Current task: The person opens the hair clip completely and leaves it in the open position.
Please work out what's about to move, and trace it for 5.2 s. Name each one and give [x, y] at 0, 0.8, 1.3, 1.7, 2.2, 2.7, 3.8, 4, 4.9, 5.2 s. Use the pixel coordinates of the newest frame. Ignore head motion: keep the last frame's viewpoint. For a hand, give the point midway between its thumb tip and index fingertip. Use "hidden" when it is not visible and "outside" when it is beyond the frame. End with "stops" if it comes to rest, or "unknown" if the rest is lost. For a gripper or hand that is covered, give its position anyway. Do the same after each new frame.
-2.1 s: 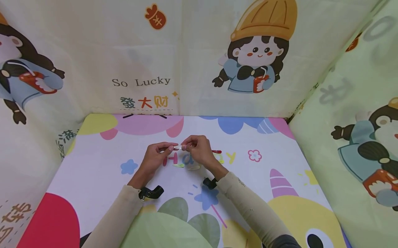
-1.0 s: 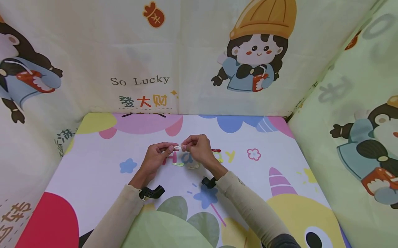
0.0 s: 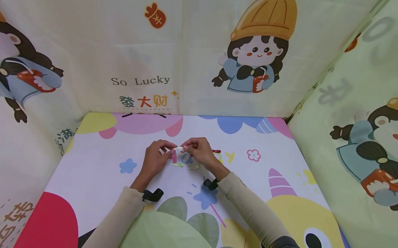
left hand: [174, 149] [173, 150] [171, 151] [171, 152] [170, 154] [170, 154] [169, 154] [169, 155] [174, 164] [173, 165]
right hand: [181, 148] [180, 150] [180, 151] [180, 152] [179, 154] [179, 154] [180, 154] [180, 154] [181, 164] [180, 166]

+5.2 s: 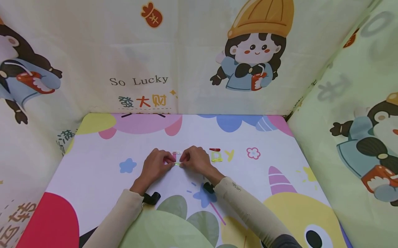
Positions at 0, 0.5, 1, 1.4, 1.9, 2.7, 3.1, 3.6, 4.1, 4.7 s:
right hand: [179, 165] [180, 164] [180, 160] [179, 158] [177, 155] [177, 156] [176, 157] [176, 156] [177, 158] [178, 162]

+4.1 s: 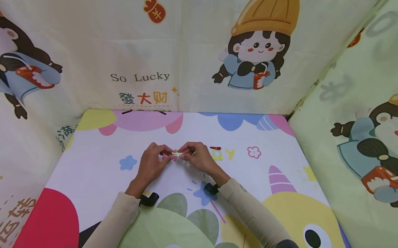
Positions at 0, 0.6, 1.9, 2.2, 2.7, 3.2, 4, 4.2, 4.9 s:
left hand: [172, 156] [172, 159] [171, 157] [175, 152] [187, 149] [191, 150] [190, 145] stops
right hand: [178, 156] [179, 160] [181, 159] [185, 155] [195, 151] [197, 154] [196, 146] stops

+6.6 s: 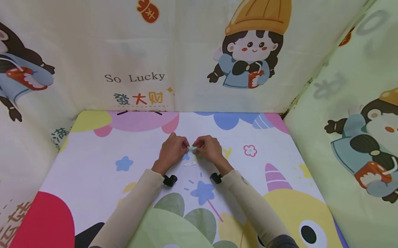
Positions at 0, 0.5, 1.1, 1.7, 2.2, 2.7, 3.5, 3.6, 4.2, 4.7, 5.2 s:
white hair clip: [190, 164] [190, 164] [190, 164] [190, 163] [189, 159] [188, 154] [186, 150] stops
left hand: [187, 150] [187, 150] [185, 151] [185, 164] [185, 161] [186, 154] [182, 150] stops
right hand: [193, 149] [193, 151] [196, 152] [192, 164] [192, 159] [190, 154] [189, 150] stops

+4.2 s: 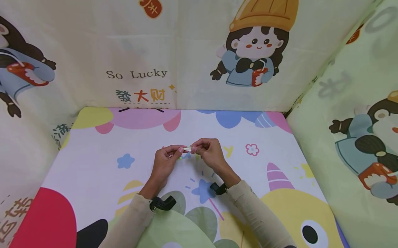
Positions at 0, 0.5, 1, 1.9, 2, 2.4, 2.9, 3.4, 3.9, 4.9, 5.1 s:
white hair clip: [187, 149] [188, 150] [190, 149] [193, 152] [193, 152] [194, 153] [194, 155] [194, 156] [194, 156] hidden hidden
left hand: [183, 149] [184, 149] [186, 150] [191, 153] [191, 153] [191, 155] [191, 156] [190, 157] [190, 156] [209, 145] [211, 144]
right hand: [190, 149] [191, 149] [192, 149] [194, 154] [194, 154] [195, 155] [196, 157] [196, 158] [197, 156] [219, 145] [218, 146]

